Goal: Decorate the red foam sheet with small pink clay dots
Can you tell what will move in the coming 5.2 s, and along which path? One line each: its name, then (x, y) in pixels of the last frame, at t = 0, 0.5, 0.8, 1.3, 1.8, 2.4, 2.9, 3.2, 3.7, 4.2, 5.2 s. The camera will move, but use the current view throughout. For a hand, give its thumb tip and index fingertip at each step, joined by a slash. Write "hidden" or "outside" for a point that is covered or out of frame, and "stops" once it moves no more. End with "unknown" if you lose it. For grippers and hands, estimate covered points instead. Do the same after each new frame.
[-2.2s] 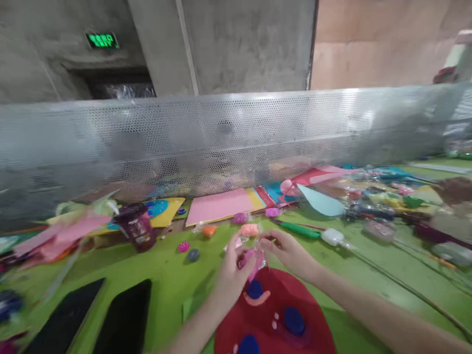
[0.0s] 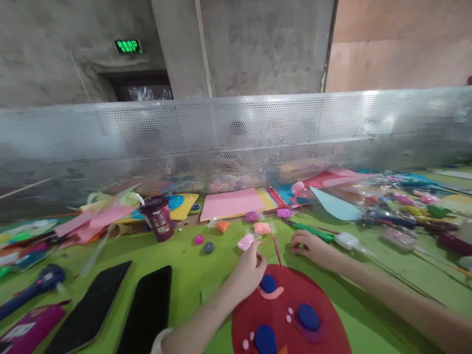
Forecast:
left hand: (265, 256)/(266, 242) (263, 239)/(263, 236) (260, 234)/(259, 236) (260, 236)/(257, 233) (262, 239)/(256, 235) stops
right hand: (288, 249)/(284, 241) (273, 236)/(272, 233) (255, 239)/(256, 244) (263, 241)/(259, 245) (265, 241)/(260, 247) (265, 243)/(260, 244) (266, 243)/(262, 244) (267, 244)/(260, 245) (268, 242)/(261, 243) (268, 244)/(264, 247) (269, 245)/(269, 250)

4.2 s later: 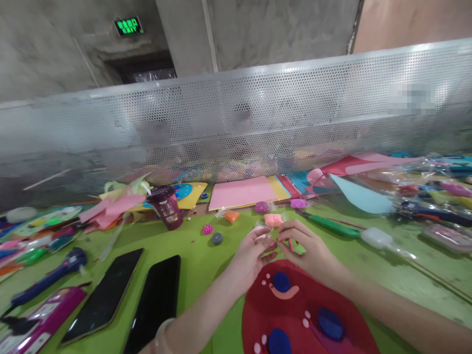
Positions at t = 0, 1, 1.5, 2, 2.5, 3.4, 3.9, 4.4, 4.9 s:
small pink clay dot: (276, 241) (277, 242) (280, 236) (274, 250) (297, 295) (306, 314) (305, 316) (302, 310) (302, 312)
right hand: (282, 242)/(278, 245) (283, 243)/(284, 248) (284, 234)/(282, 239) (276, 250)/(276, 252) (302, 301)/(296, 297) (308, 316)/(298, 313) (306, 317)/(297, 316) (309, 304)/(301, 311) (309, 305)/(302, 316)

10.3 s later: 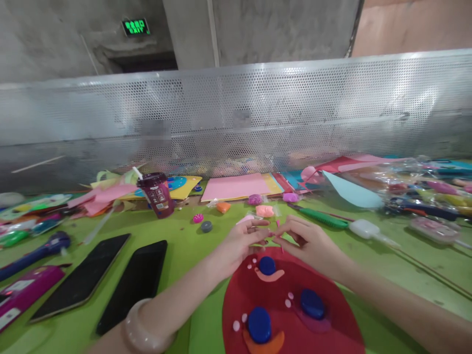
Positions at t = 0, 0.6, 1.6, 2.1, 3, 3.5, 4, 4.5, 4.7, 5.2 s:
small pink clay dot: (274, 236) (287, 302) (287, 300) (287, 299) (290, 305) (283, 285) (273, 238) (273, 239) (275, 238) (273, 235)
left hand: (272, 230)/(268, 223) (269, 229)/(266, 223) (269, 231)/(266, 223) (270, 231)/(267, 224) (271, 236)/(265, 226) (271, 236)/(266, 227) (276, 238)/(271, 228) (274, 240)/(269, 228) (275, 239)/(269, 228) (276, 233)/(271, 225)
right hand: (278, 237)/(275, 240) (285, 307)/(283, 307) (294, 293)/(285, 307) (294, 295)/(286, 307) (297, 307)/(294, 316) (287, 284)/(284, 291) (276, 243)/(272, 242) (276, 241)/(272, 243) (276, 242)/(274, 245) (279, 238)/(274, 238)

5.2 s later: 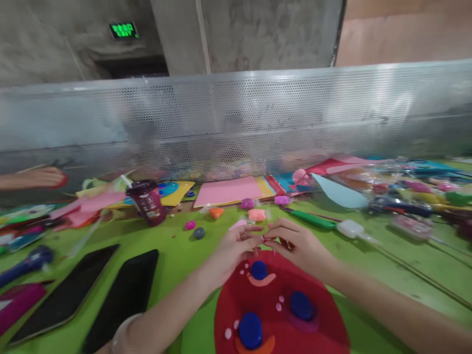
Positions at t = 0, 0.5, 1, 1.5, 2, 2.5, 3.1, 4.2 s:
small pink clay dot: (263, 239) (265, 237) (263, 238) (262, 238) (269, 225) (264, 225) (265, 228) (264, 230)
left hand: (266, 237)/(261, 229) (265, 238)/(262, 230) (265, 237)/(261, 228) (266, 236)/(263, 230) (95, 318)/(95, 271) (102, 333)/(81, 288) (137, 303)/(87, 260) (148, 293)/(118, 251)
right hand: (269, 241)/(264, 242) (271, 238)/(264, 241) (269, 239)/(262, 245) (267, 238)/(263, 242) (272, 226)/(269, 230) (268, 228)/(267, 229) (268, 229)/(267, 233) (268, 231)/(267, 235)

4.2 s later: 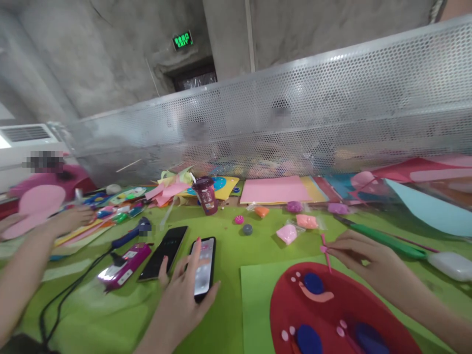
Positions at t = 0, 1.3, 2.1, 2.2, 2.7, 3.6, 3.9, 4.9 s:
small pink clay dot: (324, 249) (322, 254) (321, 256) (321, 256) (318, 259) (324, 259) (319, 262) (292, 254)
left hand: (215, 277)/(197, 240) (180, 283)/(186, 260) (195, 309)/(197, 284) (193, 315)/(197, 287) (217, 287)/(224, 277) (293, 233)/(296, 233) (282, 228)/(289, 230) (278, 225)/(286, 232)
right hand: (331, 252)/(326, 254) (329, 257)/(325, 261) (327, 260)/(324, 263) (326, 258)/(323, 261) (324, 262)/(320, 265) (330, 259)/(322, 262) (320, 261)/(321, 268) (292, 254)/(294, 261)

